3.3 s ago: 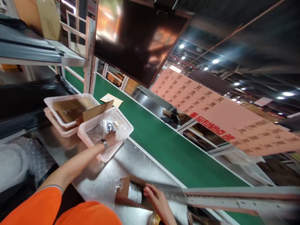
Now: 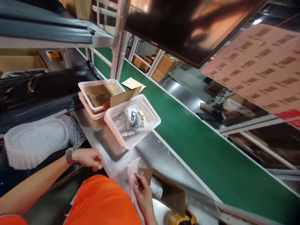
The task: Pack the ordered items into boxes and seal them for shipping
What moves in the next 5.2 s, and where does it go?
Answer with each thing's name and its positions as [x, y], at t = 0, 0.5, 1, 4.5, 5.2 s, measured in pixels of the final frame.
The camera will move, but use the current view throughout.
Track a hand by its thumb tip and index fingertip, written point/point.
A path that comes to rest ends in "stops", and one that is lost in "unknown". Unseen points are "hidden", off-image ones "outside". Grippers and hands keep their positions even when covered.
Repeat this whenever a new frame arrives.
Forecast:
small brown cardboard box: [164, 191] [164, 191] [164, 191] [161, 187] [153, 185]
clear bubble wrap pouch: hidden [131, 178] [136, 164] [163, 189] [164, 190]
small silver tube: [127, 133] [128, 144] [128, 157] hidden hidden

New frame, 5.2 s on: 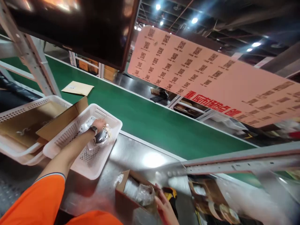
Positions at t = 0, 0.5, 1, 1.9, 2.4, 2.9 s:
small brown cardboard box: [135, 194] [139, 194] [137, 192] [137, 190] [148, 196] [163, 203]
small pinkish bottle: [103, 125] [142, 188] hidden hidden hidden hidden
dark item in printed plastic bag: [99, 136] [99, 136] [99, 136] [89, 131] [143, 192] [145, 217]
left hand: [105, 124]/[105, 125] [132, 184]/[136, 182] [118, 152]/[120, 151] [94, 128]/[90, 137] unknown
right hand: [156, 194]/[152, 185] [148, 192]/[148, 184] [147, 191]/[148, 185] [153, 190]/[155, 183] [143, 215]/[152, 180] outside/[156, 210]

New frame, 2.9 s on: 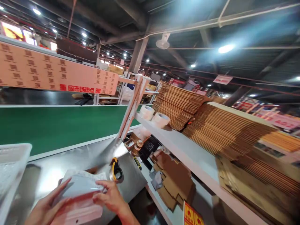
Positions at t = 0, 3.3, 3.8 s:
small brown cardboard box: [96, 172] [83, 192] [81, 196]
dark item in printed plastic bag: [80, 197] [81, 197] [74, 202]
left hand: [69, 194]/[71, 182] [70, 193]/[73, 189] [78, 211]/[68, 200]
right hand: [91, 200]/[94, 183] [81, 196]/[79, 190] [76, 192]/[75, 194]

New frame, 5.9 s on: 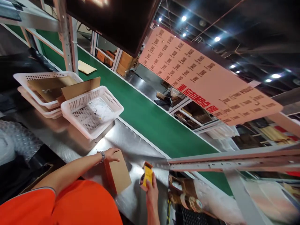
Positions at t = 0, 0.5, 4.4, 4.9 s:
small brown cardboard box: [118, 173] [116, 177] [122, 167] [122, 162]
yellow tape dispenser: [147, 176] [125, 169] [143, 186] [143, 186]
white shipping label: [100, 108] [100, 108] hidden [114, 125]
right hand: [148, 178]/[151, 170] [132, 170]/[129, 168] [119, 165]/[125, 160] [122, 158]/[124, 153]

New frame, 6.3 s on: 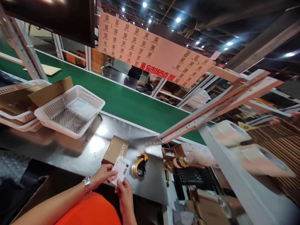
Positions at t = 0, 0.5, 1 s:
white shipping label: [120, 171] [111, 152] [107, 140]
left hand: [119, 170]/[116, 173] [112, 157]/[110, 161] [109, 145]/[109, 147]
right hand: [117, 179]/[115, 179] [112, 159]/[110, 163] unknown

